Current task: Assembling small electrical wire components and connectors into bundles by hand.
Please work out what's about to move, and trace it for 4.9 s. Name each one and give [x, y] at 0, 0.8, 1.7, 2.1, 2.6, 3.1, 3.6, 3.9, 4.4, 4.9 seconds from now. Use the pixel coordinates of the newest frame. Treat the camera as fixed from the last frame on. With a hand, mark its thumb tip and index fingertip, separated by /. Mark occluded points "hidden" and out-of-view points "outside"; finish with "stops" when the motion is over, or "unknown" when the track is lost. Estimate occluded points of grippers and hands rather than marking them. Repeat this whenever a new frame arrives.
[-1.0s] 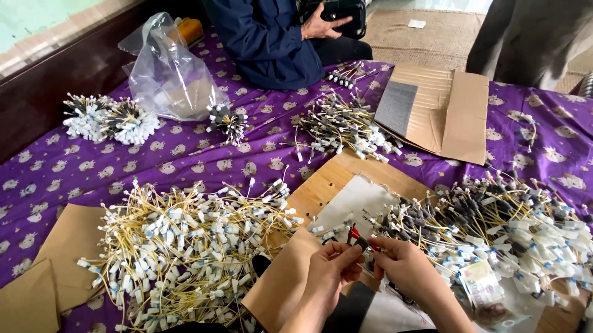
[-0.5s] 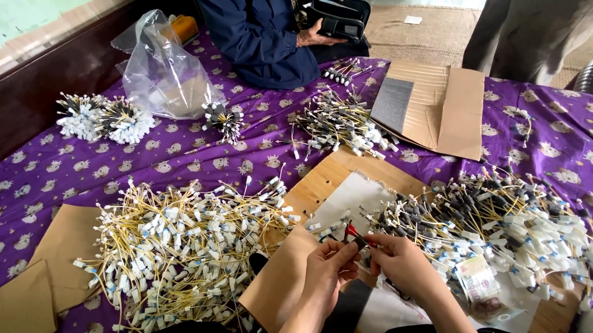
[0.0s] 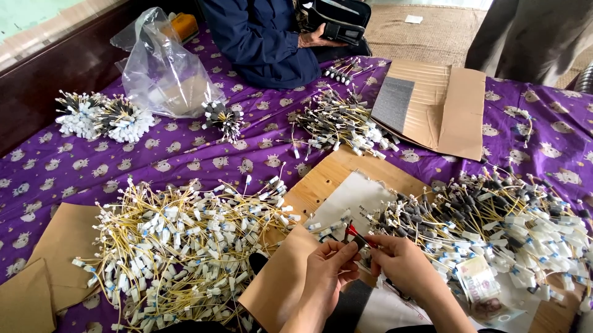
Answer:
yellow wire with white connectors: [367, 243] [364, 246] [341, 243] [339, 253] [347, 273] [429, 235] hidden hidden hidden hidden
black foam tape strip: [359, 241] [360, 244] [339, 237] [336, 251] [344, 272] hidden hidden hidden hidden hidden
yellow wire with white connectors: hidden hidden hidden hidden hidden [239, 218] [243, 212] [346, 236] [353, 230] [371, 238]
left hand: [350, 245]/[348, 250] [361, 256]/[351, 281] [328, 239]/[333, 228] [317, 232]/[333, 229] [348, 281]/[352, 260] [251, 228]/[253, 220] [248, 210]/[251, 215] [348, 225]/[345, 229] [345, 217]/[341, 231] [335, 306]/[331, 271]
right hand: [376, 256]/[365, 244] [373, 252]/[372, 248] [355, 259]/[350, 253] [352, 262]/[348, 264] [361, 270]/[351, 272] [418, 230]/[421, 221] [356, 237]/[350, 223] [349, 243]/[348, 239] [362, 247]/[360, 231] [371, 249]/[368, 230]

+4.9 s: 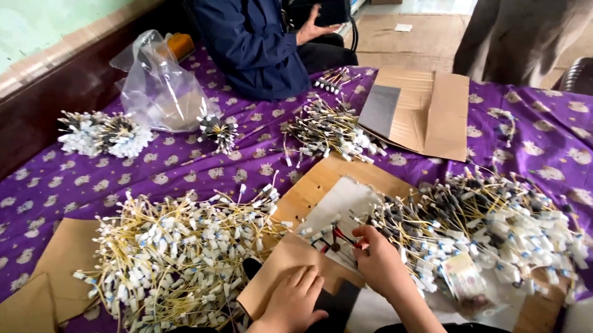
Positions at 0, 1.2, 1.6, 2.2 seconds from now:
black foam tape strip: hidden [332, 260] [341, 246] [348, 252]
left hand: [325, 313]/[321, 278] [332, 270]/[325, 268] [334, 251]/[334, 254] [344, 241]/[340, 258]

